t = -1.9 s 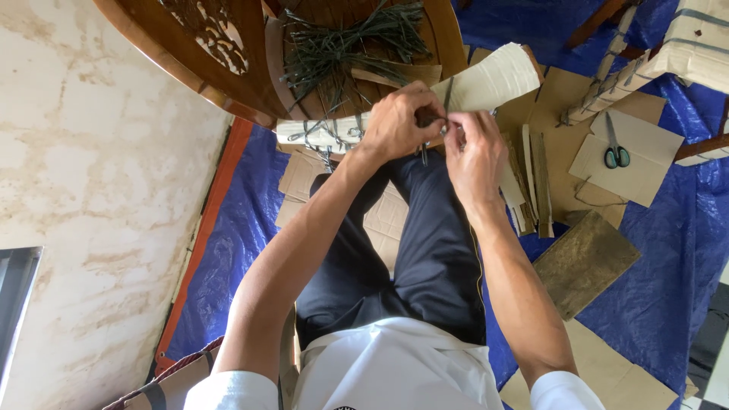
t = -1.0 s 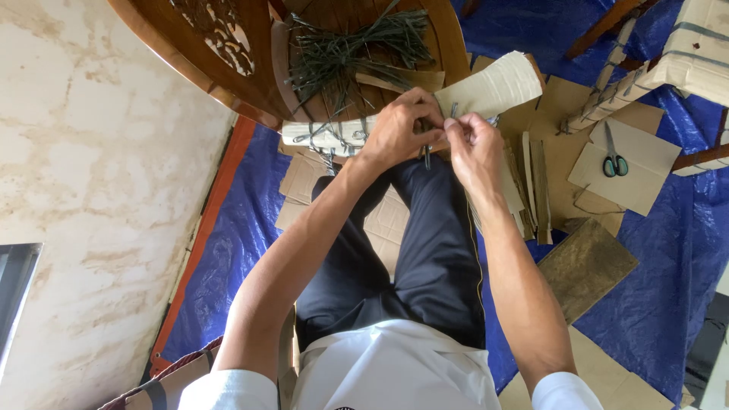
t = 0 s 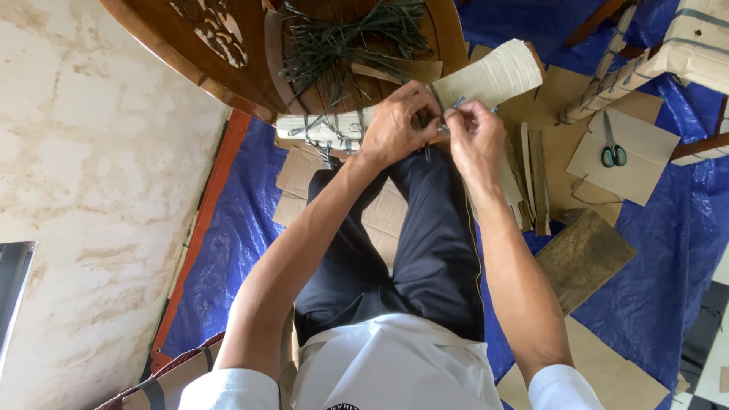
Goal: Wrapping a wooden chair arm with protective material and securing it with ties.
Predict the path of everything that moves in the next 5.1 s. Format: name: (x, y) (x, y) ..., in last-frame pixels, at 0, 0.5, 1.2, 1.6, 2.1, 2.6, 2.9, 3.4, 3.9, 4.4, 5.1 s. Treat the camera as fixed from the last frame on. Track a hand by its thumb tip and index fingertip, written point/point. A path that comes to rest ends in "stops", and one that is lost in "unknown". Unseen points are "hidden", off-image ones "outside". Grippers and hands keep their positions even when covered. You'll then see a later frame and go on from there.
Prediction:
bundle of dark green ties: (346, 42) (346, 42) (346, 42) (346, 42) (356, 31) (359, 50) (360, 45) (368, 13) (359, 16) (358, 38) (361, 48)
left hand: (434, 123)/(435, 112) (437, 122)/(436, 110) (428, 123)/(428, 117) (428, 110)/(432, 96) (346, 52)/(352, 46) (336, 74)/(341, 67) (351, 47)/(347, 38) (370, 5)/outside outside (332, 42)/(332, 36) (392, 95)/(382, 79)
right hand: (449, 109)/(450, 115) (451, 113)/(448, 116) (468, 110)/(469, 118) (490, 76)/(497, 82) (443, 30)/(450, 48) (439, 49)/(447, 63) (441, 45)/(450, 59) (449, 43)/(451, 44) (437, 54)/(443, 65) (460, 29)/(460, 50) (461, 24)/(465, 53)

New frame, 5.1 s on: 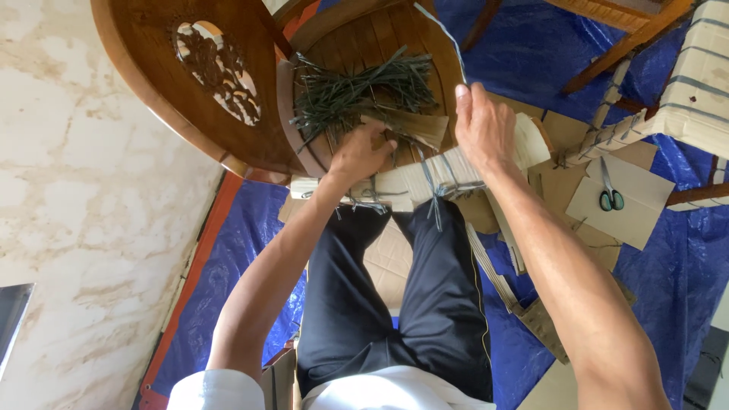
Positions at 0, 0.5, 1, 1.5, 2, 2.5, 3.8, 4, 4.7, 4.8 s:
grey plastic tie: (456, 48) (469, 58) (487, 65) (536, 165) (472, 189) (455, 184) (507, 171) (505, 171) (509, 162) (511, 163)
cream corrugated cardboard wrap: (467, 164) (467, 164) (467, 164) (509, 168) (544, 171) (596, 175) stops
left hand: (395, 145)/(385, 128) (394, 144)/(388, 130) (387, 135)/(389, 124) (481, 179)/(470, 130) (473, 178)/(461, 142) (448, 138)/(444, 131) (501, 152)/(516, 123) (508, 153)/(523, 122) (504, 146)/(517, 115) (503, 143)/(519, 112)
right hand: (463, 88)/(466, 111) (468, 85)/(474, 105) (489, 87)/(475, 107) (605, 140)/(607, 120) (466, 196)/(464, 195) (444, 176)/(446, 173) (512, 169)/(517, 171) (510, 161)/(517, 162) (515, 145)/(523, 147) (516, 147)/(520, 151)

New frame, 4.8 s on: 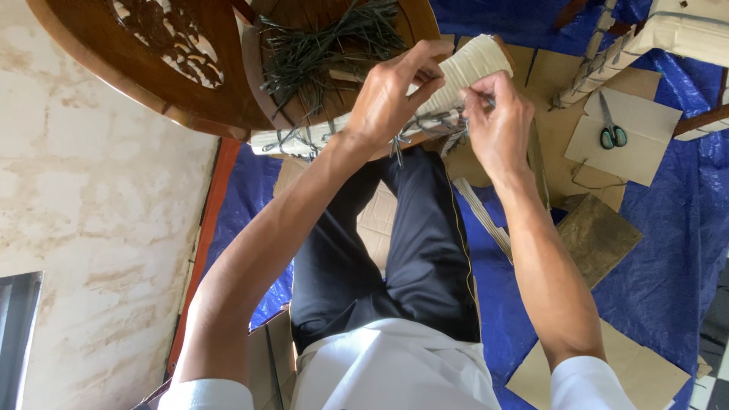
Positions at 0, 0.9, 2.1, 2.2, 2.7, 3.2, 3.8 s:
grey plastic tie: (458, 105) (456, 100) (443, 86) (455, 90) (444, 83) (445, 93) (450, 96)
left hand: (441, 83)/(447, 46) (447, 115)/(456, 78) (448, 96)/(440, 87) (442, 89)/(439, 64) (456, 104)/(464, 97) (442, 97)/(444, 86) (446, 90)/(440, 87)
right hand: (467, 89)/(472, 92) (451, 85)/(446, 81) (442, 109)/(441, 100) (449, 101)/(447, 92) (453, 111)/(454, 114) (444, 103)/(442, 99) (443, 104)/(455, 108)

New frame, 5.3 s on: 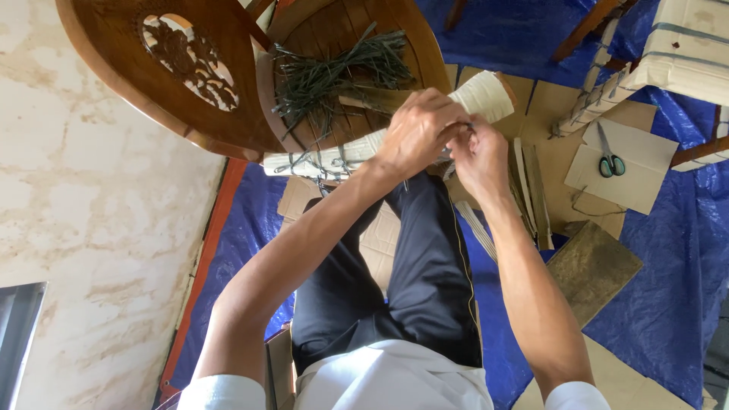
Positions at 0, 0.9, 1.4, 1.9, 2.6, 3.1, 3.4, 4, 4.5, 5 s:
grey plastic tie: (467, 125) (461, 125) (461, 123) (448, 128) stops
left hand: (460, 129)/(462, 116) (442, 131)/(448, 120) (445, 137)/(445, 128) (440, 136)/(440, 113) (443, 148)/(439, 139) (437, 137)/(429, 122) (414, 121)/(422, 107) (329, 93)/(332, 85) (317, 123)/(318, 116) (352, 69)/(342, 66)
right hand: (455, 133)/(453, 127) (455, 128)/(452, 131) (455, 129)/(461, 127) (452, 140)/(451, 135) (450, 132)/(446, 137) (460, 137)/(459, 142) (501, 112)/(505, 108) (425, 65)/(433, 80) (425, 75)/(434, 91) (429, 73)/(436, 81)

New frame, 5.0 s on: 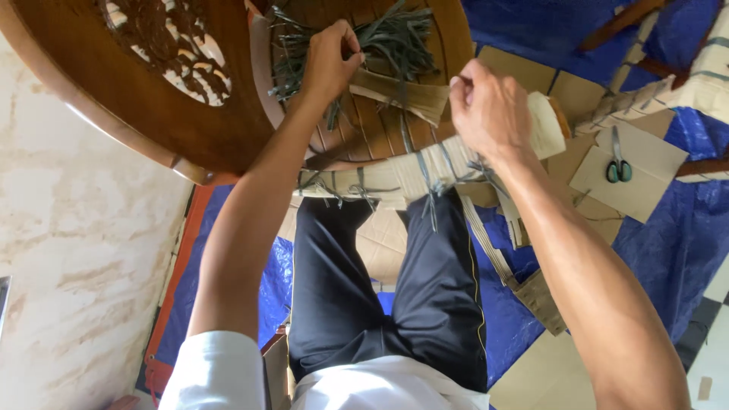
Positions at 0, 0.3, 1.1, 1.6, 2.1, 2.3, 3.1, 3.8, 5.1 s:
bundle of dark green ties: (359, 48) (359, 52) (345, 57) (346, 61) (348, 61) stops
grey plastic tie: hidden (413, 59) (423, 72) (416, 67) (417, 64) (420, 61) (465, 5) (473, 2) (463, 1)
left hand: (362, 51)/(351, 48) (380, 66)/(368, 58) (391, 78)/(381, 75) (382, 72)/(369, 69) (373, 65)/(360, 60) (367, 62)/(353, 58) (342, 53)/(330, 53) (341, 53)/(330, 53) (338, 50)/(330, 45)
right hand: (459, 79)/(465, 87) (460, 75)/(464, 65) (443, 97)/(456, 86) (447, 86)/(455, 89) (456, 74)/(460, 90) (461, 70)/(467, 91) (492, 48)/(490, 72) (486, 50)/(489, 74) (481, 52)/(483, 78)

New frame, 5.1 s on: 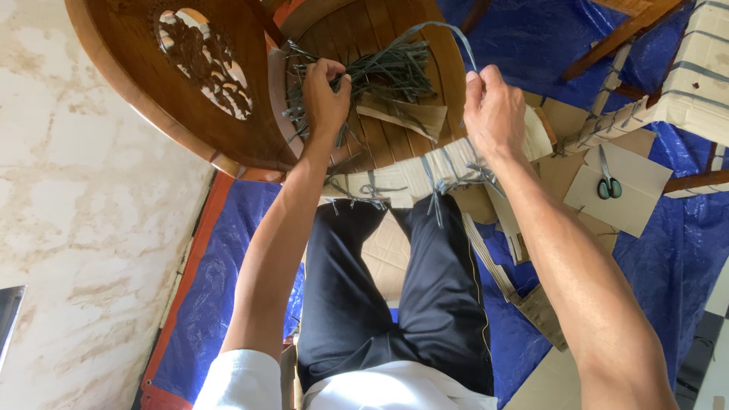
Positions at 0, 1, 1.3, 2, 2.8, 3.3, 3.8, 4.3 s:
bundle of dark green ties: (359, 75) (399, 89) stops
grey plastic tie: (456, 31) (554, 205) (476, 180) (507, 179) (494, 162) (534, 160) (533, 159) (510, 157)
cream corrugated cardboard wrap: (467, 155) (520, 141) (533, 149) (549, 155) (615, 169) stops
left hand: (347, 75)/(341, 70) (501, 155)/(482, 114) (500, 156)/(483, 111) (511, 104)/(488, 111) (488, 103)/(490, 95) (538, 117)/(560, 83) (528, 142)/(529, 132) (502, 166)/(515, 158)
right hand: (473, 72)/(476, 95) (540, 209)/(536, 201) (470, 181)/(466, 179) (518, 174)/(513, 169) (516, 172)/(515, 175) (533, 168)/(538, 170) (528, 156)/(536, 153) (519, 156)/(528, 150)

